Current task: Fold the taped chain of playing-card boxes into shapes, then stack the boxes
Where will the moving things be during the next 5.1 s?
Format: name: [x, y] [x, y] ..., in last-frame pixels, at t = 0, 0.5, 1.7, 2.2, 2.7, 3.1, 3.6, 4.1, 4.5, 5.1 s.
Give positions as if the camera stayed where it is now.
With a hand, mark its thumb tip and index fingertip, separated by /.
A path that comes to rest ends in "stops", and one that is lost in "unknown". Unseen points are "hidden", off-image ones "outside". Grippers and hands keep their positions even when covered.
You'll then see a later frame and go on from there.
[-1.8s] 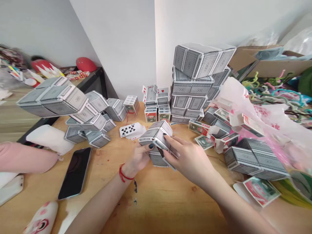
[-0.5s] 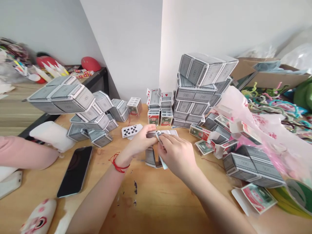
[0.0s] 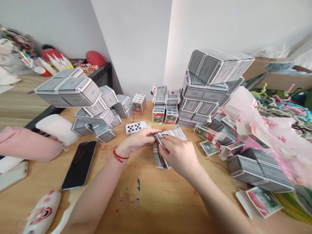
taped chain of grey playing-card boxes: [165, 147] [165, 148] [166, 146] [167, 147] [168, 148] [170, 151] [173, 150] [174, 149] [174, 149] [175, 153]
left hand: [155, 144]/[166, 133] [158, 143]/[166, 133] [159, 145]/[167, 133] [158, 146]/[167, 135] [162, 144]/[168, 131] [163, 145]/[166, 133] [166, 140]/[167, 137] [171, 138]/[171, 134] [172, 146]/[172, 133] [175, 149]/[174, 136]
right hand: [163, 143]/[162, 145] [163, 144]/[163, 147] [164, 147]/[165, 152] [166, 151]/[165, 154] [164, 149]/[165, 148] [162, 151]/[160, 143] [168, 147]/[165, 130] [170, 138]/[171, 124] [172, 135]/[171, 126] [173, 135]/[171, 128]

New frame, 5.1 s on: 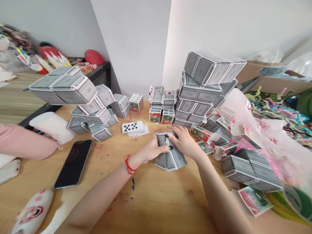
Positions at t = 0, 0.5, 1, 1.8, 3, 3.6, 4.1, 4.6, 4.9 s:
taped chain of grey playing-card boxes: [170, 153] [157, 136] [156, 135] [158, 136] [154, 131] [154, 133] [155, 133] [152, 136] [153, 136]
left hand: [169, 149]/[169, 136] [157, 133]/[154, 125] [157, 130]/[150, 123] [158, 130]/[154, 126] [151, 123]/[151, 123] [154, 125]/[154, 124] [162, 135]/[161, 125] [157, 136]/[151, 125] [157, 137]/[151, 125]
right hand: [168, 135]/[166, 128] [167, 136]/[169, 144] [161, 137]/[163, 138] [164, 132]/[167, 135] [167, 138]/[169, 129] [169, 139]/[158, 134] [170, 140]/[161, 140] [164, 144]/[161, 151] [167, 143]/[162, 150]

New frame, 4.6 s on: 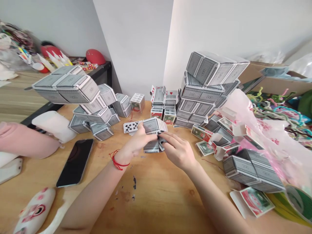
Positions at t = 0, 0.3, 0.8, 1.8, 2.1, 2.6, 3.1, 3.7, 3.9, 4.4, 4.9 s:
right hand: [166, 143]/[163, 150] [169, 142]/[164, 149] [172, 141]/[167, 148] [167, 143]/[163, 149] [161, 150]/[159, 142] [159, 150]/[160, 135] [160, 150]/[162, 138] [163, 152]/[165, 140] [165, 153]/[167, 142] stops

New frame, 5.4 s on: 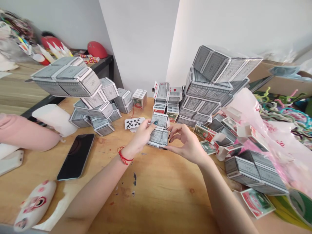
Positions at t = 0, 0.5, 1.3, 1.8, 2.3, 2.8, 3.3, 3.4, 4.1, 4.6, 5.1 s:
taped chain of grey playing-card boxes: [159, 131] [159, 131] [172, 139] [173, 141] [173, 142] [173, 144] [171, 143] [167, 145] [161, 144] [160, 143] [158, 147]
left hand: [158, 124]/[156, 123] [158, 125]/[157, 125] [160, 125]/[167, 129] [164, 132]/[167, 131] [168, 135]/[168, 130] [166, 131]/[166, 135] [167, 141]/[164, 117] [166, 141]/[165, 119] [167, 137]/[161, 117] [162, 128]/[156, 119] [164, 132]/[159, 119]
right hand: [166, 149]/[172, 137] [161, 149]/[168, 137] [177, 130]/[175, 122] [176, 129]/[174, 129] [176, 129]/[175, 129] [173, 131]/[174, 132] [175, 128]/[168, 132] [174, 129]/[170, 131] [170, 141]/[171, 124] [172, 142]/[170, 134] [168, 142]/[169, 130]

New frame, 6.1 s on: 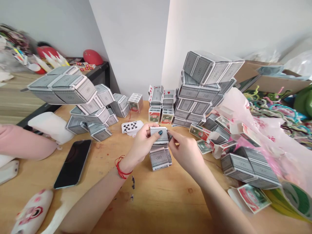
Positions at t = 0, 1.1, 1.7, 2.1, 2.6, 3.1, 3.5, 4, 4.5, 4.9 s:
taped chain of grey playing-card boxes: [160, 148] [162, 150] [151, 148] [151, 148] [149, 149] stops
left hand: [162, 133]/[159, 127] [159, 133]/[159, 128] [151, 126]/[153, 124] [157, 129]/[156, 123] [158, 131]/[156, 124] [155, 130]/[154, 124] [155, 130]/[154, 125] [155, 130]/[154, 126] [156, 129]/[155, 125] [154, 127]/[153, 124]
right hand: [172, 140]/[165, 134] [176, 136]/[171, 139] [161, 146]/[159, 134] [160, 147]/[162, 133] [159, 152]/[161, 134] [158, 153]/[159, 138] [159, 150]/[157, 142] [161, 149]/[158, 146] [161, 150]/[158, 147] [161, 147]/[159, 144]

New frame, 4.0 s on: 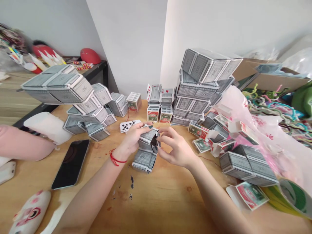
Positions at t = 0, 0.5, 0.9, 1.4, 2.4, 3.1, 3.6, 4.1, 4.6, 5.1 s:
taped chain of grey playing-card boxes: [146, 150] [146, 149] [146, 148] [146, 148] [146, 148] [168, 155] stops
left hand: [153, 129]/[152, 125] [154, 129]/[153, 124] [152, 127]/[151, 123] [151, 127]/[151, 123] [148, 135]/[147, 129] [154, 145]/[158, 138] [157, 144]/[159, 142] [155, 145]/[156, 144] [153, 145]/[155, 146] [154, 147]/[156, 140]
right hand: [159, 148]/[156, 146] [159, 149]/[157, 146] [159, 146]/[157, 143] [160, 147]/[158, 147] [153, 149]/[153, 130] [157, 153]/[154, 135] [160, 153]/[158, 140] [163, 136]/[162, 141] [165, 136]/[167, 141] [165, 136]/[166, 140]

